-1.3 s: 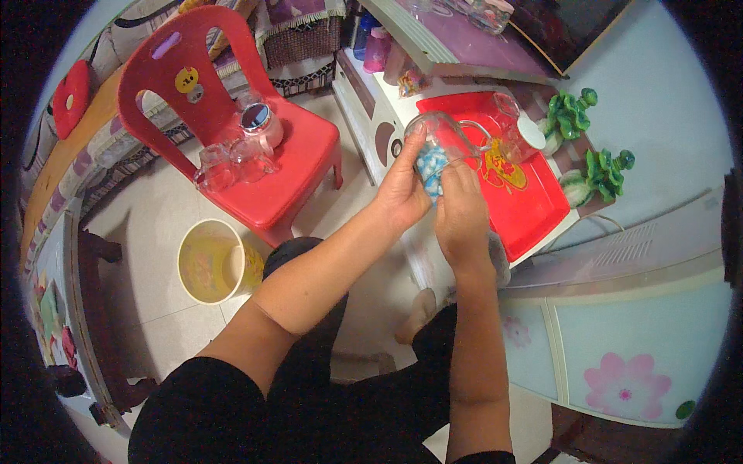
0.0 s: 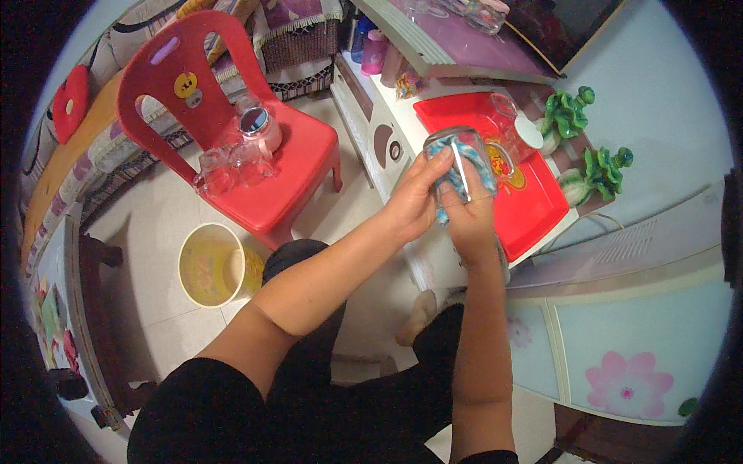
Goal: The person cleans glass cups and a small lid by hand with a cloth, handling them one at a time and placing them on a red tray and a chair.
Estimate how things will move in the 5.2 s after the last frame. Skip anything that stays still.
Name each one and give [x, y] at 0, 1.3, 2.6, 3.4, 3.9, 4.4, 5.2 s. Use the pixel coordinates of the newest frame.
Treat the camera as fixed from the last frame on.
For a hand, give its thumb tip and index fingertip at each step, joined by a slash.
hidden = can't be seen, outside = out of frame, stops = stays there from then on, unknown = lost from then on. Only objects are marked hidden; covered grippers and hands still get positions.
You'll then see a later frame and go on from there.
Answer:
clear glass mug with handle: [461, 162] [491, 162] [460, 139] [471, 157] [485, 210] [458, 163] [462, 148]
blue and white striped cloth: [460, 168] [489, 160] [463, 178] [480, 149] [503, 177] [491, 165] [483, 172]
left hand: [440, 147]/[456, 147] [442, 140]/[472, 152] [425, 137]/[453, 139] [448, 151]/[457, 150] [469, 185]/[490, 197] [428, 142]/[468, 161] [431, 139]/[451, 134]
right hand: [447, 184]/[450, 154] [474, 186]/[476, 161] [463, 184]/[460, 156] [462, 174]/[470, 144] [523, 170]/[506, 163] [503, 163]/[495, 147] [486, 174]/[496, 162]

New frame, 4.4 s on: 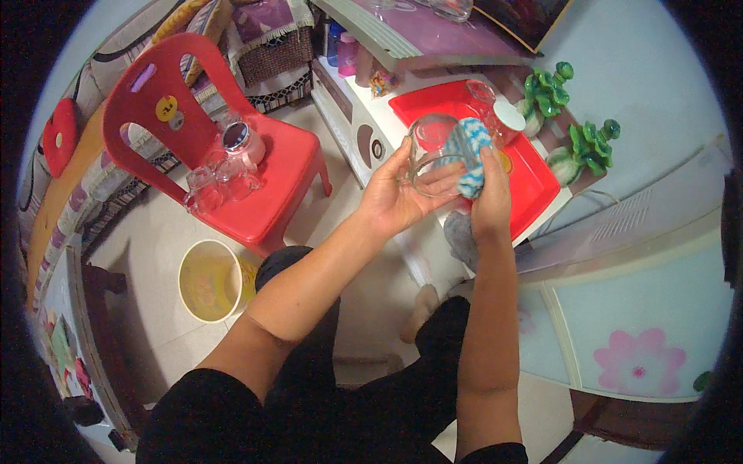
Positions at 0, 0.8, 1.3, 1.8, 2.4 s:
clear glass mug with handle: [437, 154] [437, 138] [454, 132] [423, 158] [415, 146]
blue and white striped cloth: [470, 153] [463, 161] [444, 174] [449, 159] [437, 163]
left hand: [403, 137]/[447, 151] [404, 134]/[426, 126] [412, 132]/[434, 126] [410, 129]/[425, 134] [385, 123]/[415, 133]
right hand: [482, 149]/[473, 134] [466, 162]/[476, 149] [462, 158]/[457, 147] [461, 179]/[471, 143] [446, 180]/[454, 147]

